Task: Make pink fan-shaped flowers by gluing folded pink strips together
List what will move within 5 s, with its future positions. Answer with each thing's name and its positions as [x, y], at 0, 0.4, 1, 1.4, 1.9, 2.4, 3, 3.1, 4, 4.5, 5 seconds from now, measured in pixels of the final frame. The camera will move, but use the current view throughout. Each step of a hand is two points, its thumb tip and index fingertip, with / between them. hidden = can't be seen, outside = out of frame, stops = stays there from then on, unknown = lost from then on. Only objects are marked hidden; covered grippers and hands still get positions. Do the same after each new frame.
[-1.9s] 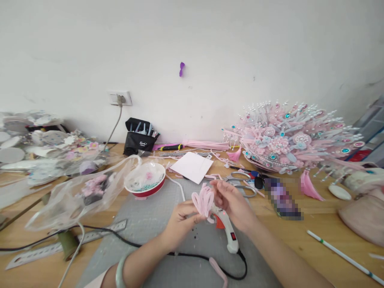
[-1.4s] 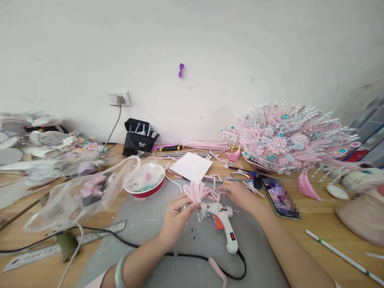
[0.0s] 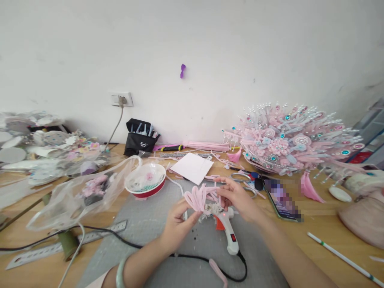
folded pink strip loop: [212, 190] [207, 190] [205, 194] [204, 194] [206, 194] [206, 195] [207, 196] [209, 198] [208, 200] [207, 198] [207, 203]
right hand: [215, 190]/[213, 183] [211, 198]/[207, 195] [205, 205]/[203, 202] [203, 205]/[203, 206] [204, 206]/[205, 210] [203, 208]/[204, 212] [206, 208]/[206, 211] [206, 210]/[207, 213] [210, 214]/[209, 221] [211, 210]/[208, 214] [214, 211]/[207, 219]

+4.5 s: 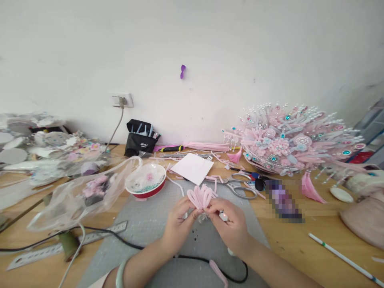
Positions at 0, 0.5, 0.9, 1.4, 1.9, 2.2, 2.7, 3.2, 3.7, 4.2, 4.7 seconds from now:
pink fan-shaped looped flower: [200, 198] [201, 201] [200, 202] [202, 205] [204, 211] [204, 212] [205, 216] [207, 220] [211, 223] [213, 228] [213, 228]
folded pink strip loop: [207, 198] [208, 204] [211, 206] hidden hidden hidden hidden hidden hidden hidden hidden
left hand: [202, 209]/[204, 211] [202, 212]/[205, 212] [201, 212]/[205, 210] [203, 216]/[209, 215] [207, 222]/[213, 223] [209, 223]/[217, 225] [210, 227]/[216, 231] [211, 233]/[216, 239] [212, 238]/[220, 242] [212, 244]/[220, 252] [213, 245]/[219, 254]
right hand: [211, 210]/[208, 214] [215, 211]/[207, 220] [214, 217]/[210, 221] [217, 191]/[213, 198] [214, 201]/[214, 206] [214, 201]/[213, 206] [214, 205]/[205, 196] [216, 210]/[206, 205] [232, 206]/[203, 204] [235, 242]/[202, 214] [231, 239]/[202, 215]

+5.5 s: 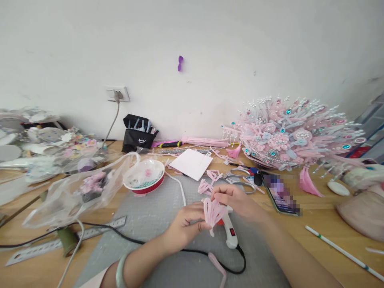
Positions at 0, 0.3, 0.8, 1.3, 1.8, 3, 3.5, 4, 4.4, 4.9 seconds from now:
pink fan-shaped looped flower: [214, 213] [216, 214] [216, 214] [216, 214] [216, 213] [204, 196] [200, 190] [198, 191] [197, 193] [180, 180]
white hot glue gun: [229, 227] [229, 227] [229, 227] [229, 227] [229, 227] [229, 227] [229, 227] [229, 227] [229, 227] [223, 214]
left hand: [214, 225]/[217, 234] [217, 226]/[216, 235] [216, 225]/[214, 235] [217, 225]/[215, 234] [217, 222]/[216, 232] [205, 207]/[207, 215] [200, 202]/[206, 203] [202, 203]/[209, 201] [202, 202]/[208, 200] [187, 189]/[192, 186]
right hand: [212, 195]/[212, 203] [211, 202]/[211, 205] [212, 203]/[210, 204] [213, 202]/[210, 204] [214, 200]/[211, 202] [214, 186]/[209, 196] [203, 200]/[202, 199] [203, 200]/[204, 199] [207, 202]/[203, 198] [224, 224]/[229, 229]

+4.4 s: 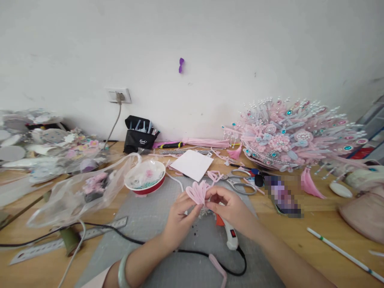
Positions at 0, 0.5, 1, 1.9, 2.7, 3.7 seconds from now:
pink fan-shaped looped flower: [197, 194] [181, 181] [183, 186] [207, 218] [218, 235] [219, 235]
white hot glue gun: [228, 228] [224, 216] [235, 192] [226, 204] stops
left hand: [202, 203]/[209, 201] [188, 190]/[193, 187] [189, 196]/[196, 191] [207, 233]/[215, 234] [218, 250]/[223, 261] [221, 251]/[224, 264]
right hand: [208, 203]/[204, 199] [225, 225]/[230, 230] [230, 203]/[229, 200] [223, 201]/[234, 219] [230, 245]/[220, 215] [229, 244]/[216, 221]

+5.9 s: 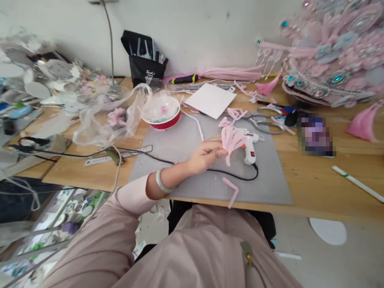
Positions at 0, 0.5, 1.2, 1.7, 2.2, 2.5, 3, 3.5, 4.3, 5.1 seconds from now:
pink fan-shaped looped flower: [232, 140] [233, 140] [225, 131] [224, 129] [224, 130] [224, 131] [220, 128] [220, 127] [222, 128] [223, 129]
folded pink strip loop with tail: [236, 114] [236, 114] [236, 114] [236, 114] [236, 114] [236, 114] [238, 114] [243, 113] [234, 125] [237, 126]
left hand: [231, 153]/[233, 160] [231, 153]/[234, 161] [226, 143]/[234, 147] [225, 140]/[233, 142] [226, 141]/[232, 145] [227, 141]/[229, 146] [223, 138]/[227, 142] [222, 137]/[227, 142] [224, 141]/[229, 141] [226, 140]/[233, 141]

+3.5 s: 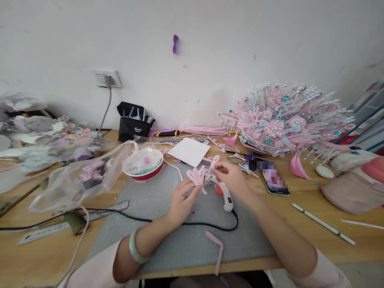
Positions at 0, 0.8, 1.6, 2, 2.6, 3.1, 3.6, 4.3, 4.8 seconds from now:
pink fan-shaped looped flower: [197, 177] [199, 178] [200, 179] [200, 180] [198, 178] [184, 165] [186, 166] [181, 163] [199, 174]
white hot glue gun: [224, 191] [224, 191] [224, 191] [224, 191] [223, 190] [223, 190] [223, 184] [228, 178] [227, 190]
folded pink strip loop with tail: [214, 164] [208, 176] [209, 177] [210, 178] [216, 177] [189, 216] stops
left hand: [200, 186]/[204, 189] [201, 189]/[206, 188] [203, 189]/[208, 188] [203, 191]/[209, 190] [202, 187]/[207, 187] [188, 172]/[194, 172] [189, 174]/[194, 174] [185, 170]/[190, 171] [197, 179]/[201, 181]
right hand: [212, 170]/[211, 172] [208, 186]/[205, 192] [206, 191]/[207, 192] [210, 189]/[207, 194] [217, 176]/[217, 182] [218, 180]/[233, 198] [223, 190]/[229, 197] [227, 175]/[228, 179] [223, 185]/[229, 194]

